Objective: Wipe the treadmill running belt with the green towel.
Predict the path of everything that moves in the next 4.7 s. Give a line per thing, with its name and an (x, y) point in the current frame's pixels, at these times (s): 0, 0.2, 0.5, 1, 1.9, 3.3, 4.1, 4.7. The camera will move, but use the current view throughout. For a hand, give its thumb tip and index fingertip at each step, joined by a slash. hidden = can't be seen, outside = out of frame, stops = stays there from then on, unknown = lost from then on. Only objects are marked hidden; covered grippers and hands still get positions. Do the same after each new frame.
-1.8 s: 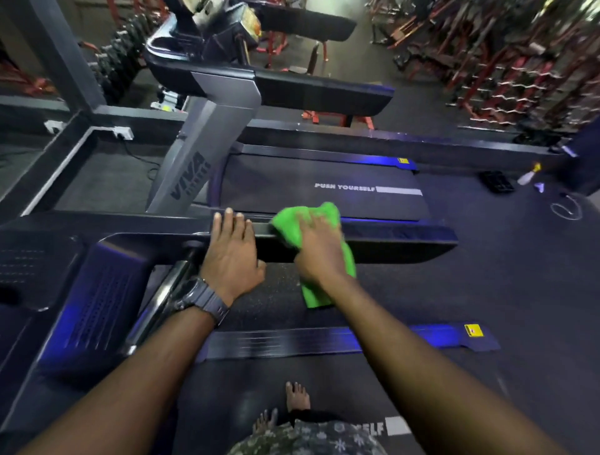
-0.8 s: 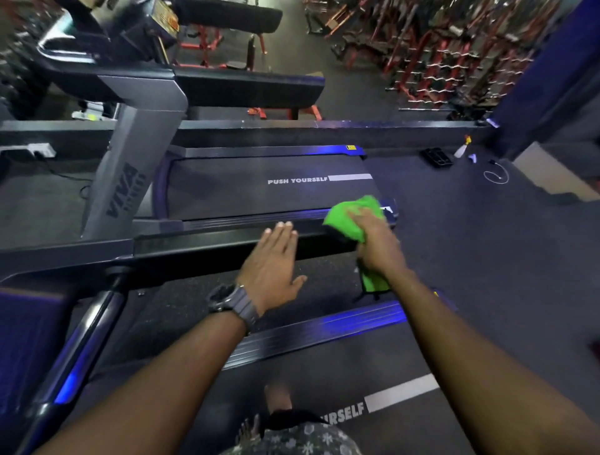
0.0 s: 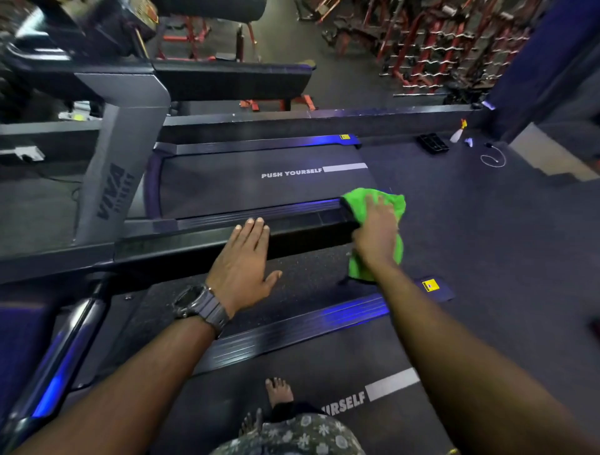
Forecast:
green towel: (377, 223) (320, 227) (308, 233) (323, 224) (314, 233) (292, 228) (199, 241) (200, 244)
left hand: (280, 270)/(264, 223) (269, 276)/(255, 228) (257, 277)/(237, 229) (226, 284)/(198, 232) (207, 286)/(159, 237) (208, 289)/(179, 234) (154, 308)/(94, 261) (159, 296)/(100, 255)
right hand: (362, 238)/(363, 204) (344, 248)/(319, 214) (318, 258)/(300, 217) (334, 245)/(318, 209) (302, 249)/(300, 213) (297, 247)/(278, 212) (202, 242)/(183, 210) (213, 259)/(182, 225)

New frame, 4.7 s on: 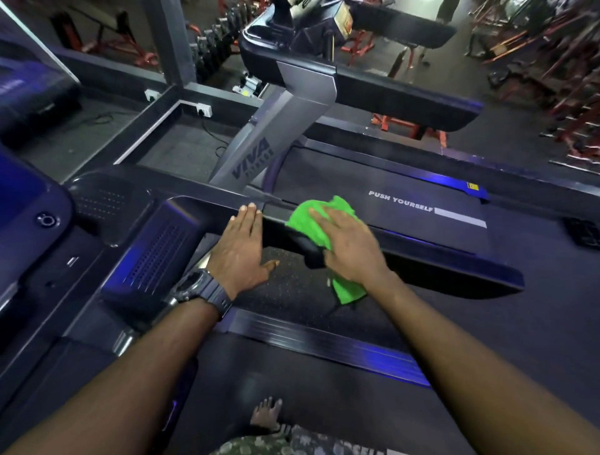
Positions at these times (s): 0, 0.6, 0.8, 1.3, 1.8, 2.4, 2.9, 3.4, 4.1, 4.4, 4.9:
green towel: (326, 233) (325, 238) (352, 241) (347, 241) (357, 245) (385, 274) (392, 255) (376, 265) (305, 255) (302, 239) (308, 267)
left hand: (279, 259)/(255, 207) (304, 263)/(283, 205) (315, 269)/(279, 211) (330, 271)/(277, 216) (335, 270)/(279, 211) (394, 304)/(362, 237) (396, 298)/(366, 236) (357, 287)/(328, 229) (262, 239)/(258, 235) (271, 244)/(264, 213) (272, 240)/(262, 215)
right hand: (331, 250)/(319, 211) (313, 254)/(308, 216) (344, 247)/(351, 215) (341, 263)/(341, 225) (351, 261)/(353, 226) (370, 280)/(375, 265) (378, 272)/(398, 252) (366, 282)/(373, 261) (293, 265)/(282, 249) (280, 252)/(274, 233) (293, 266)/(280, 250)

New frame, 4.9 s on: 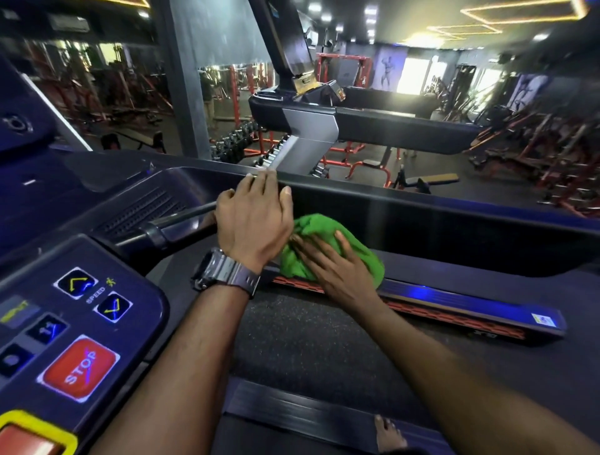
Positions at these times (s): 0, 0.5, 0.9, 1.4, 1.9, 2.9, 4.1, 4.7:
green towel: (328, 249) (328, 204) (338, 213) (368, 245) (379, 206) (452, 213) (571, 237) (556, 239)
left hand: (282, 188)/(270, 171) (285, 185)/(283, 181) (292, 188)/(292, 176) (338, 205)/(328, 182) (364, 202)/(345, 180) (439, 234)/(413, 194) (478, 232)/(457, 204) (477, 233)/(455, 205)
right hand: (309, 252)/(292, 227) (305, 217)/(299, 184) (331, 230)/(325, 194) (356, 249)/(353, 211) (377, 221)/(386, 180) (451, 233)/(484, 200) (536, 271)/(594, 225) (532, 280)/(588, 228)

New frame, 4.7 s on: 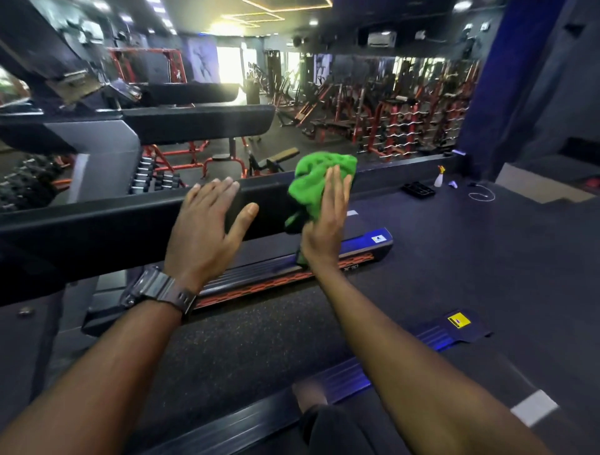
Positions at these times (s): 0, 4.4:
green towel: (319, 188) (343, 160)
left hand: (249, 207)/(234, 186) (255, 214)/(254, 174)
right hand: (318, 225)/(333, 172) (358, 150)/(363, 149)

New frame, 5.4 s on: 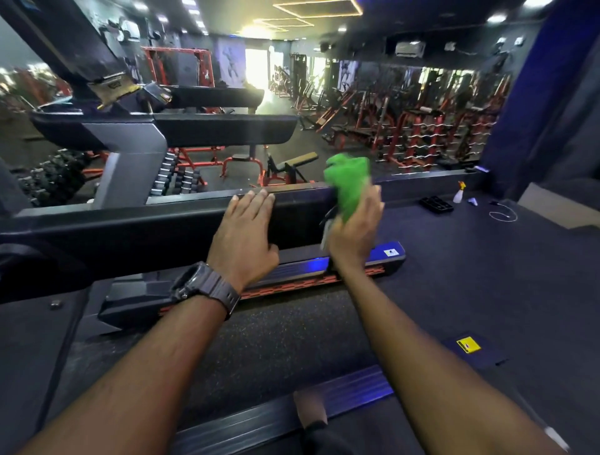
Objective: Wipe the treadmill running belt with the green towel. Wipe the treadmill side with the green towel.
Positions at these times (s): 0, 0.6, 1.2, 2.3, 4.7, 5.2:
green towel: (347, 183) (346, 197) (329, 183) (331, 194) hidden hidden
left hand: (273, 241)/(270, 190) (306, 221)/(267, 200) (346, 200)/(294, 191) (329, 172)/(289, 189) unknown
right hand: (343, 210)/(364, 180) (340, 184)/(329, 196) (313, 181)/(309, 197) (311, 187)/(291, 187) unknown

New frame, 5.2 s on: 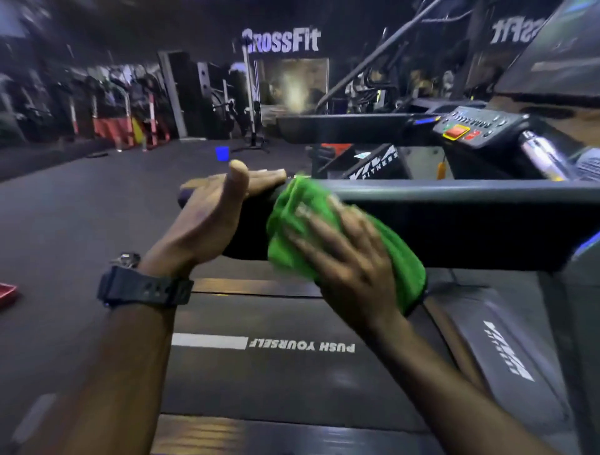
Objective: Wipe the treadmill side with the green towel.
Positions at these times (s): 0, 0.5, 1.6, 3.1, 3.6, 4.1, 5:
green towel: hidden (372, 214) (511, 248) (341, 249) (277, 230) (218, 212) (167, 173)

